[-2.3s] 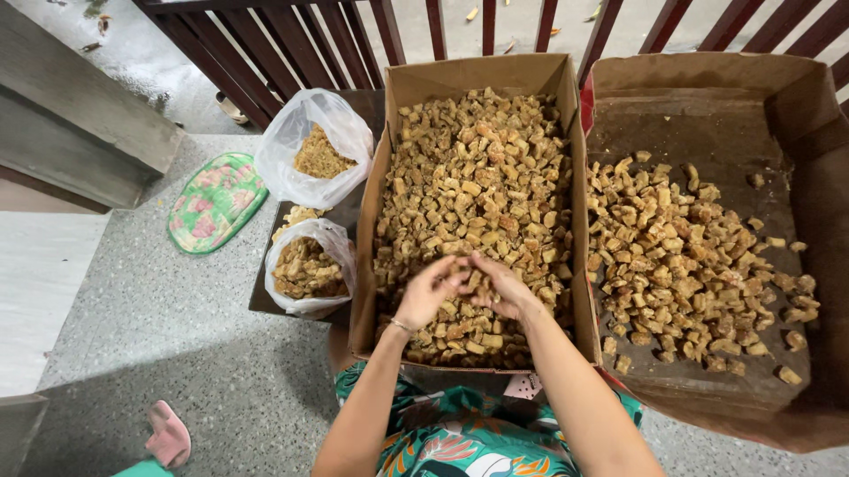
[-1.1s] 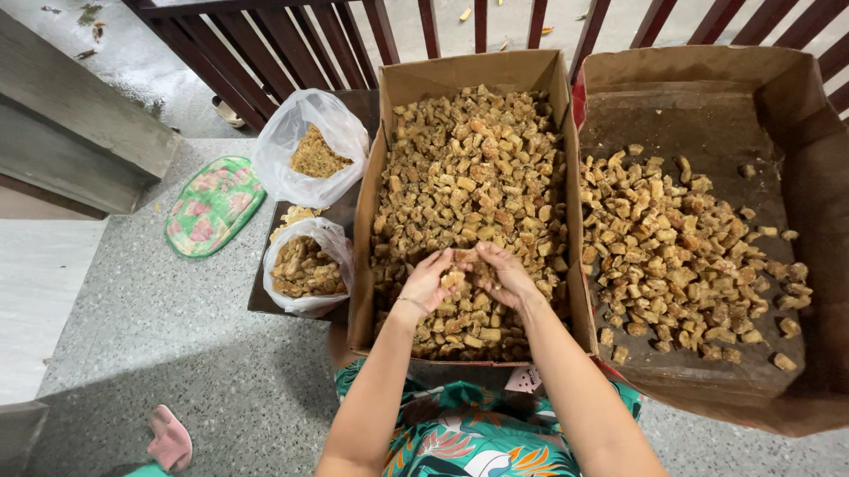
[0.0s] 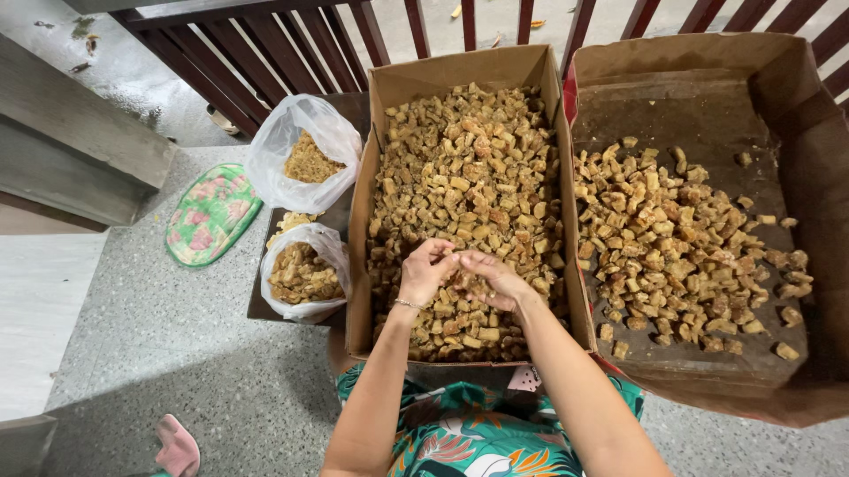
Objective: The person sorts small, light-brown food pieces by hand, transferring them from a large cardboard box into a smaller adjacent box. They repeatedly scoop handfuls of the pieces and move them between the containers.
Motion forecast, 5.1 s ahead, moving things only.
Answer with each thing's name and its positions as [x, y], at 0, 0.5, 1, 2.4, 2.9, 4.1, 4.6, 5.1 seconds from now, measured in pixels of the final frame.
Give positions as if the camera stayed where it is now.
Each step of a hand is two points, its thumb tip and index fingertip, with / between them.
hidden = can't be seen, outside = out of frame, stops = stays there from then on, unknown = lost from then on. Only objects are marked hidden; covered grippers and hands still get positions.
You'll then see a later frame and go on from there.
handful of light-brown food pieces: [471, 280] [486, 268] [472, 270] [504, 252] [514, 245] [522, 247] [509, 238] [493, 258]
left hand: [454, 256]/[451, 248] [470, 252]/[474, 233] [459, 258]/[453, 226] [455, 208]/[454, 195] [467, 223]/[473, 209] [492, 271]/[472, 237] [459, 321]/[467, 301] [478, 253]/[490, 234]
right hand: [466, 256]/[455, 258] [500, 228]/[474, 236] [480, 240]/[460, 251] [520, 227]/[501, 225] [532, 224]/[523, 222] [549, 228]/[528, 222] [534, 227]/[514, 212] [519, 231]/[483, 222]

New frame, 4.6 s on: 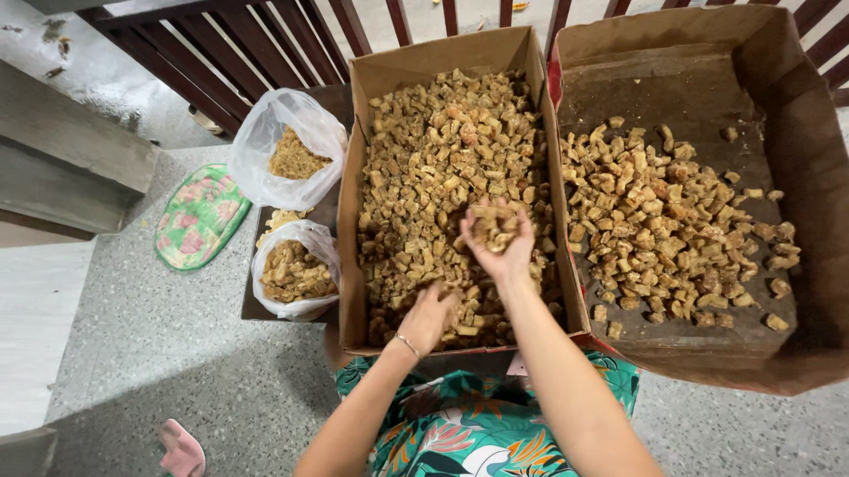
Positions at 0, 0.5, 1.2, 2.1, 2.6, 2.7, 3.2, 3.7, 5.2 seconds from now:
handful of light-brown food pieces: [495, 227] [480, 248] [473, 250] hidden hidden hidden hidden hidden hidden
left hand: [451, 313]/[457, 292] [462, 245]/[473, 225] [448, 253]/[462, 226] [467, 309]/[454, 278] [441, 303]/[442, 286] [429, 292]/[433, 283] [465, 241]/[474, 230] [444, 239]/[452, 210] [435, 237]/[446, 230]
right hand: [519, 214]/[498, 200] [504, 219]/[467, 213] [497, 219]/[468, 218] [686, 185]/[710, 177] [527, 210]/[527, 211] [505, 222]/[500, 226] [501, 220]/[465, 230] [497, 222]/[459, 225] [501, 222]/[475, 220]

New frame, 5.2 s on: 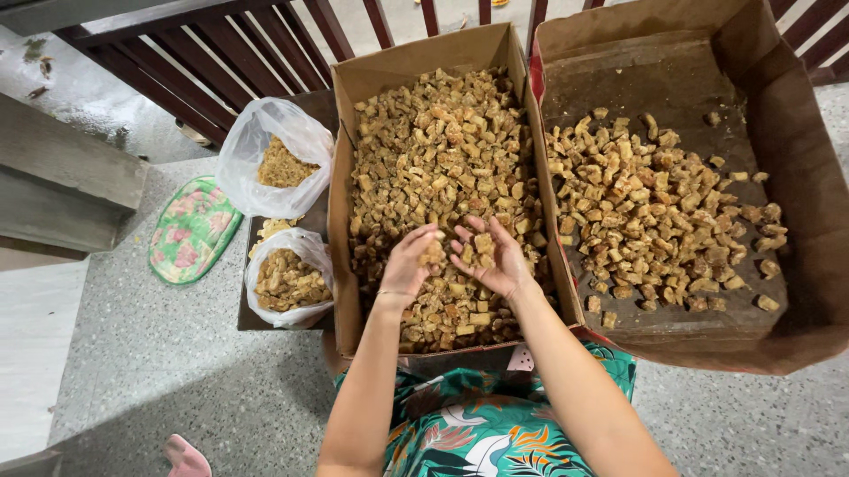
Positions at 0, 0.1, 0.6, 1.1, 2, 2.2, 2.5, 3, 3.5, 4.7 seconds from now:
left hand: [429, 236]/[439, 228] [416, 238]/[426, 227] [454, 241]/[467, 237] [450, 229]/[463, 231] [464, 230]/[462, 224] [442, 227]/[445, 217] [430, 227]/[444, 222] [451, 233]/[450, 210] [452, 232]/[443, 205] [466, 323]/[442, 281]
right hand: [495, 218]/[469, 217] [489, 225]/[469, 218] [484, 221]/[456, 237] [489, 219]/[458, 226] [488, 220]/[455, 230] [490, 222]/[460, 223] [490, 224]/[461, 221] [496, 223]/[467, 219] [495, 222]/[463, 218] [652, 196]/[662, 174]

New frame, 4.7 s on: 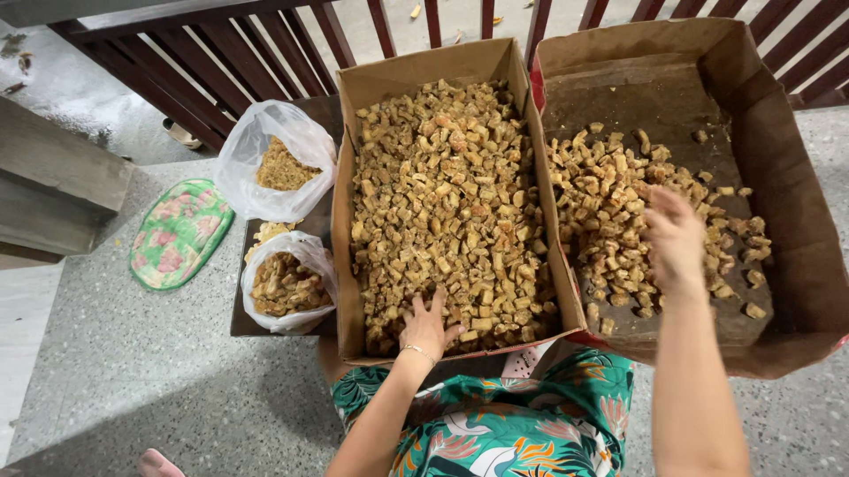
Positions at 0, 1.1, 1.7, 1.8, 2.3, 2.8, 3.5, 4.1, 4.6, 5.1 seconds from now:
handful of light-brown food pieces: hidden [478, 249] [503, 239] [504, 237] [498, 238] [494, 241] [484, 246] stops
left hand: [464, 330]/[440, 287] [457, 241]/[482, 221] [440, 247]/[437, 229] [459, 268]/[455, 248] [427, 288]/[423, 272] [471, 232]/[470, 217] [446, 238]/[457, 235] [465, 247]/[467, 222] [454, 252]/[454, 226] [470, 232]/[471, 209]
right hand: [644, 208]/[652, 187] [505, 222]/[472, 225] [516, 221]/[505, 221] [518, 219]/[507, 217] [520, 217]/[500, 209] [519, 217]/[482, 213] [521, 218]/[477, 214] [516, 217]/[475, 216] [515, 217]/[472, 216] [510, 217]/[472, 228]

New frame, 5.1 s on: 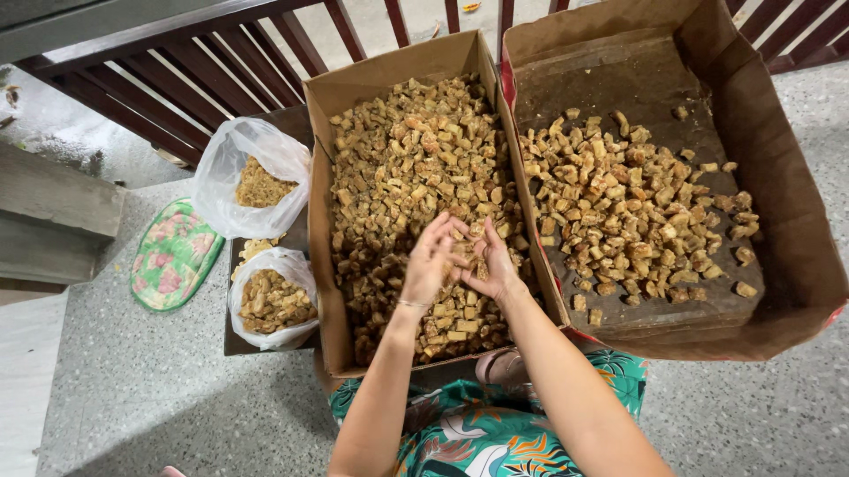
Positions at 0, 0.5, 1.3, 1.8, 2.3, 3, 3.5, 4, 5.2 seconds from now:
left hand: [447, 237]/[447, 213] [412, 266]/[405, 227] [418, 274]/[400, 253] [427, 292]/[387, 259] [416, 289]/[394, 269] [414, 285]/[401, 268] [410, 274]/[415, 270] [464, 270]/[458, 254] [431, 258]/[437, 255]
right hand: [490, 215]/[453, 229] [489, 219]/[464, 222] [478, 221]/[461, 227] [614, 173]/[599, 179] [546, 234]/[544, 221] [504, 284]/[498, 268] [480, 241]/[459, 239] [483, 234]/[446, 240] [450, 263]/[444, 263]

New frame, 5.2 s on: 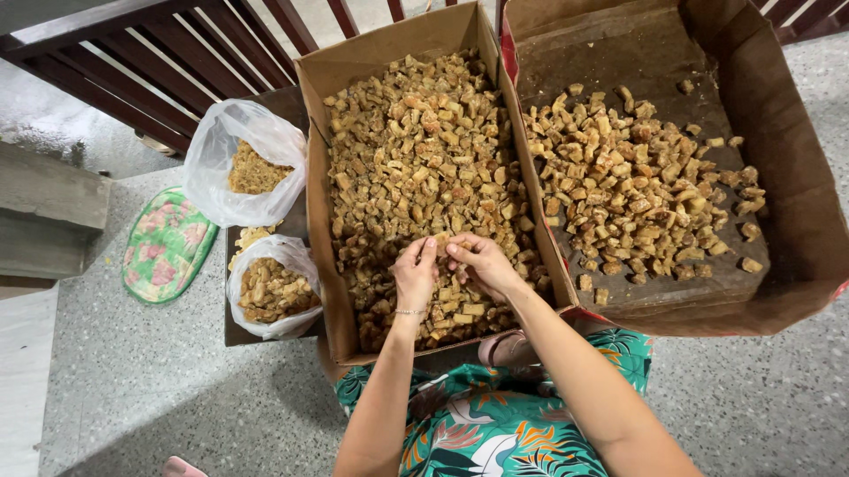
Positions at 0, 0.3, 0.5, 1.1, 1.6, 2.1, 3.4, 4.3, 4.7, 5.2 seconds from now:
handful of light-brown food pieces: [459, 258] [465, 252] [468, 252] [466, 247] [483, 239] [504, 230] [447, 242] [463, 238] [457, 238] [470, 238]
small light-brown food scrap: hidden hidden hidden hidden hidden hidden hidden hidden [424, 237] [292, 288]
left hand: [432, 242]/[438, 239] [418, 237]/[430, 236] [450, 242]/[460, 229] [408, 241]/[404, 216] [442, 233]/[434, 205] [446, 273]/[451, 252] [415, 217]/[429, 205] [422, 245]/[416, 234] [425, 240]/[421, 235] [297, 290]/[303, 285]
right hand: [452, 246]/[445, 247] [473, 228]/[452, 230] [490, 212]/[452, 222] [493, 211]/[458, 218] [502, 209]/[482, 214] [526, 209]/[507, 204] [465, 214]/[440, 215] [480, 214]/[451, 205] [478, 213]/[449, 207] [484, 218]/[457, 213]

